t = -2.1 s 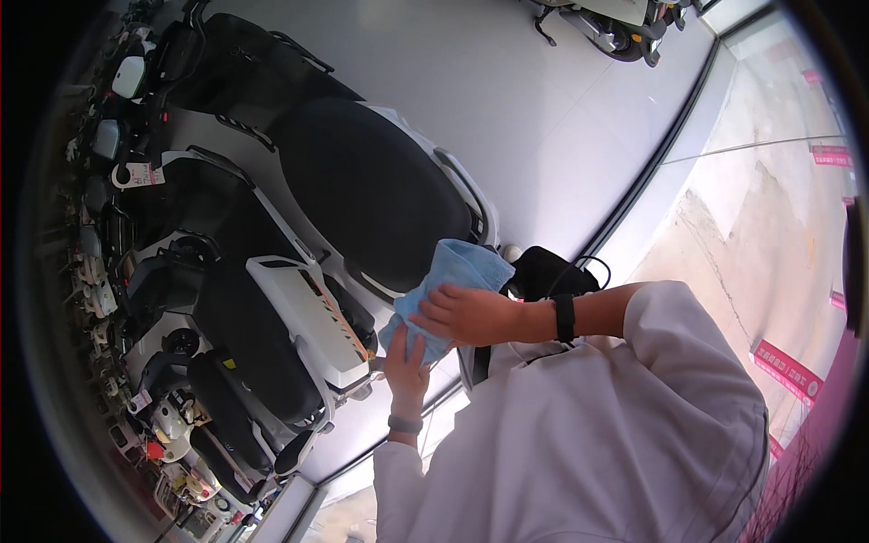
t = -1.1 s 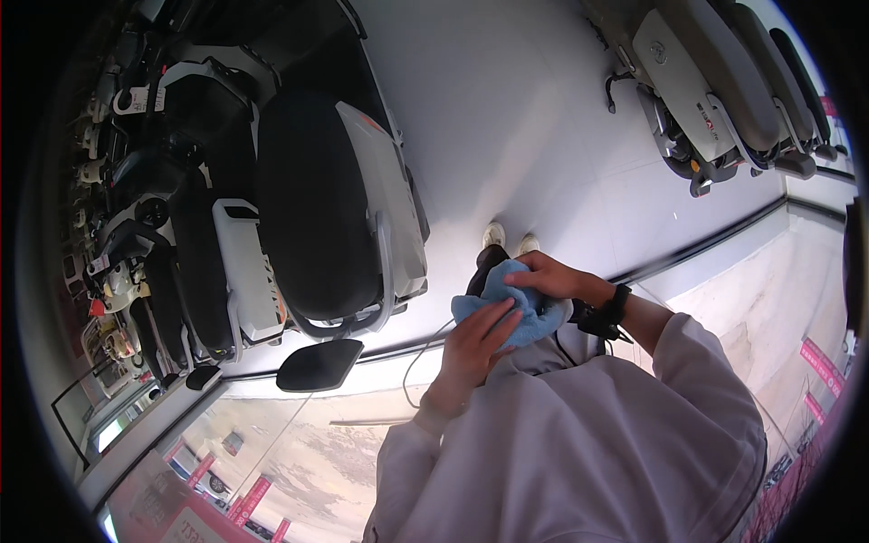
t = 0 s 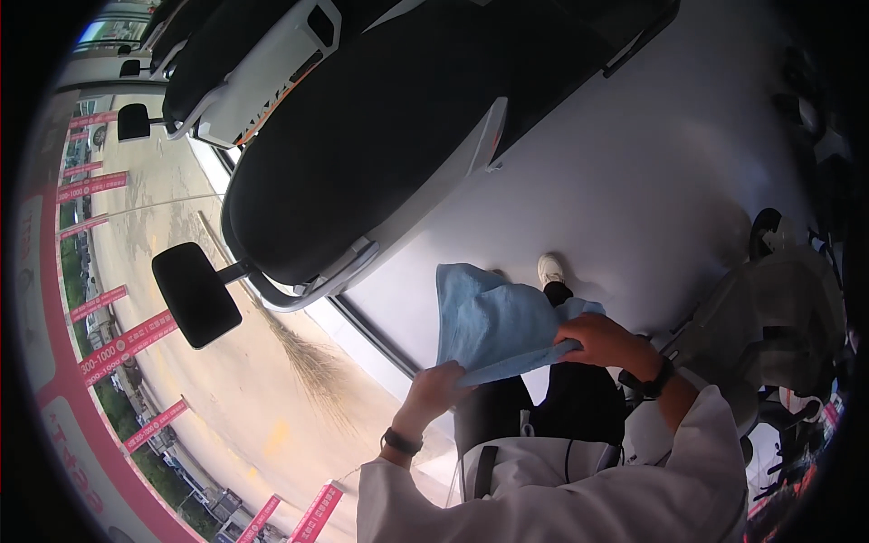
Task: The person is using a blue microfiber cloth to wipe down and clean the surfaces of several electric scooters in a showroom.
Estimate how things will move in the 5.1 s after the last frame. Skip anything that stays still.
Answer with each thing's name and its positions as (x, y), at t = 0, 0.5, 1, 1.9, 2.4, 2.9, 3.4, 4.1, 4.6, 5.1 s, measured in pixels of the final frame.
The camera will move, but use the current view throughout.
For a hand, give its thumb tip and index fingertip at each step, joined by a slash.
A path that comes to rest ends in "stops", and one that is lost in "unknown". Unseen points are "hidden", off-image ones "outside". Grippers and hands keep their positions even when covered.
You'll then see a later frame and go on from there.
blue microfiber cloth: (500, 326) (474, 258) (400, 228) (415, 202) (392, 224) (422, 195) (382, 231) (438, 186) (383, 243) (451, 206)
left hand: (475, 384)/(466, 379) (405, 302)/(400, 285) (346, 300)/(324, 280) (402, 222)/(395, 224) (374, 247)/(356, 261) (436, 201)/(426, 195) (376, 245)/(352, 261) (448, 201)/(445, 191) (385, 264)/(357, 273) (459, 225)/(463, 210)
right hand: (561, 359)/(564, 342) (562, 225)/(537, 222) (470, 167)/(465, 135) (442, 178)/(445, 153) (400, 229)/(397, 204) (457, 159)/(455, 142) (394, 231)/(396, 211) (472, 155)/(477, 136) (397, 243)/(391, 238) (491, 171)/(493, 156)

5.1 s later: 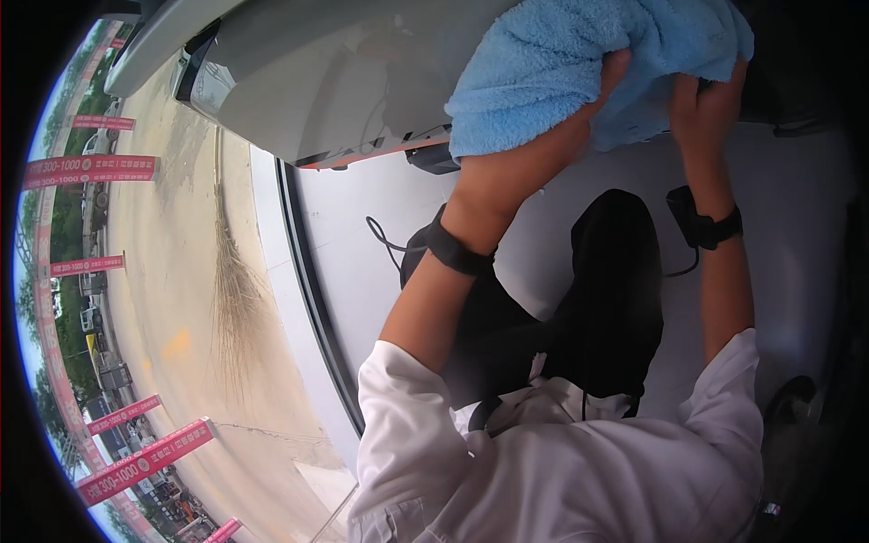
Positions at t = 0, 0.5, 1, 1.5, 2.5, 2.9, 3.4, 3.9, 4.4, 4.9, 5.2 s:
blue microfiber cloth: (584, 65) (454, 98) (640, 140) (475, 129) (441, 157) (636, 127) (487, 170) (604, 133) (573, 141) (568, 102) (523, 177)
left hand: (582, 110)/(626, 56) (402, 161)/(309, 155) (637, 164)/(682, 122) (411, 192)/(315, 183) (359, 216)/(293, 212) (595, 189)/(660, 159) (374, 187)/(332, 161) (591, 163)/(648, 133) (525, 177)/(533, 157) (501, 136)/(423, 92) (471, 200)/(448, 172)
right hand: (679, 54)/(697, 26) (510, 111)/(544, 42) (762, 124)/(795, 94) (533, 137)/(601, 40) (472, 183)/(524, 97) (732, 128)/(768, 108) (590, 146)/(643, 85) (708, 124)/(760, 88) (647, 134)/(684, 98) (672, 74)/(748, 33) (579, 184)/(608, 144)

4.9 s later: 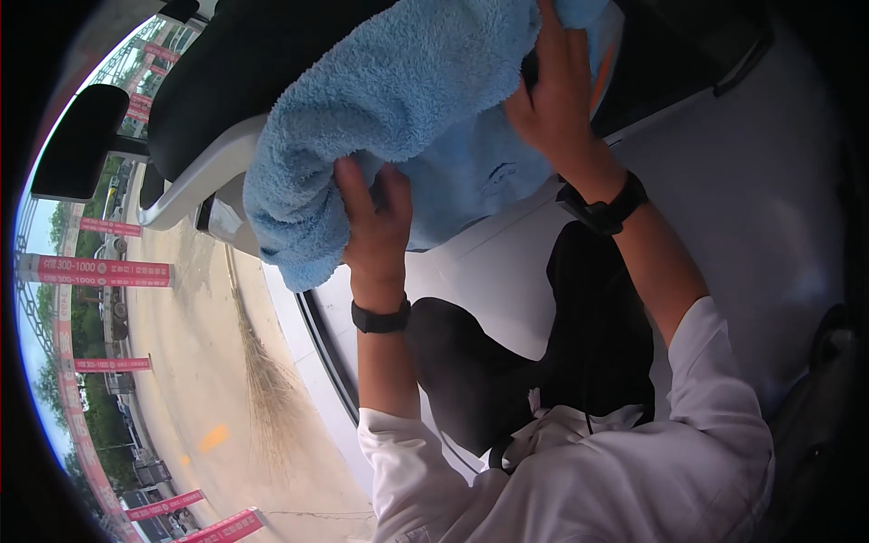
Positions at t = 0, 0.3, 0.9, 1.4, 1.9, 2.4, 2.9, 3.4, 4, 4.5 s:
blue microfiber cloth: (407, 115) (442, 189) (441, 183) (441, 243) (593, 524) hidden hidden hidden hidden hidden
left hand: (389, 156)/(320, 139) (417, 223)/(391, 204) (419, 228)/(392, 208) (377, 301)/(360, 271) (332, 497)/(338, 449) (654, 494)/(745, 401) unknown
right hand: (484, 60)/outside (488, 178)/(487, 136) (481, 192)/(463, 152) (542, 270)/(527, 215) outside/(750, 505) unknown

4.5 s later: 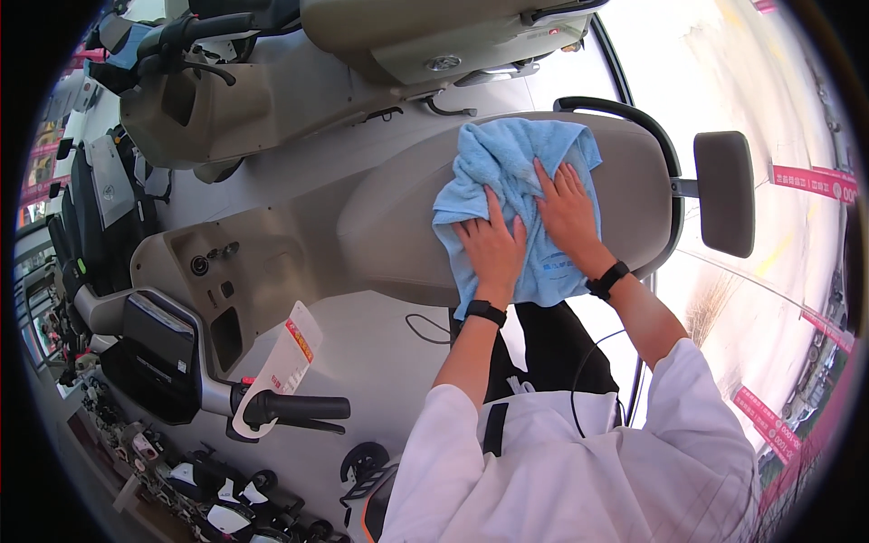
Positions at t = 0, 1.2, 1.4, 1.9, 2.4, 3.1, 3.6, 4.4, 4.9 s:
blue microfiber cloth: (519, 197) (603, 175) (609, 224) (449, 220) (536, 246) (468, 257) (579, 246) (740, 188) (714, 189)
left hand: (520, 219)/(488, 186) (612, 196)/(597, 152) (612, 264)/(609, 221) (448, 250)/(410, 221) (522, 289)/(516, 253) (477, 297)/(447, 275) (569, 281)/(573, 251) (722, 209)/(711, 166) (715, 236)/(697, 206)
right hand: (539, 196)/(540, 159) (621, 174)/(633, 143) (620, 247)/(637, 217) (463, 243)/(456, 203) (548, 280)/(555, 250) (494, 286)/(475, 263) (612, 269)/(601, 251) (749, 207)/(763, 180) (726, 218)/(722, 193)

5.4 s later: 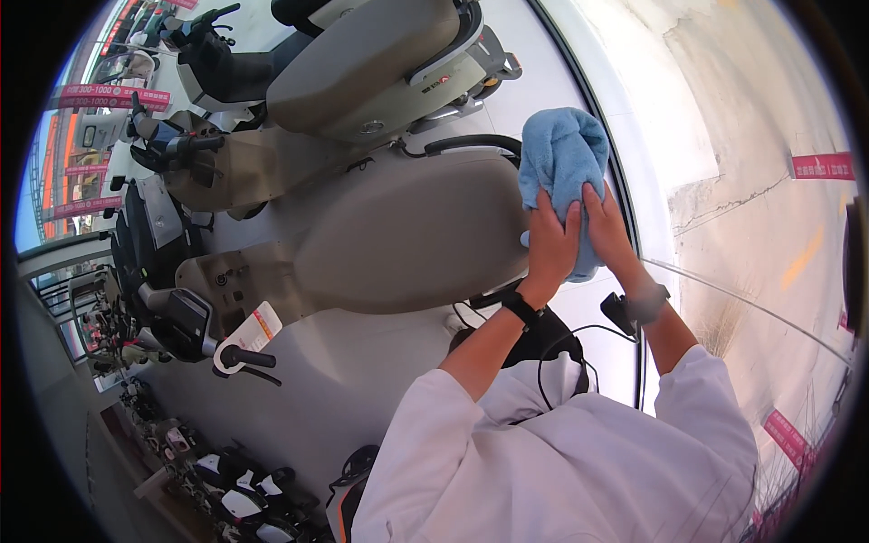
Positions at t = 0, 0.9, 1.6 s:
blue microfiber cloth: (563, 170) (361, 394) (294, 418)
left hand: (574, 201)/(540, 178) (383, 420)/(374, 409) (313, 434)/(311, 430)
right hand: (588, 184)/(582, 173) (386, 406)/(375, 391) (297, 419)/(293, 416)

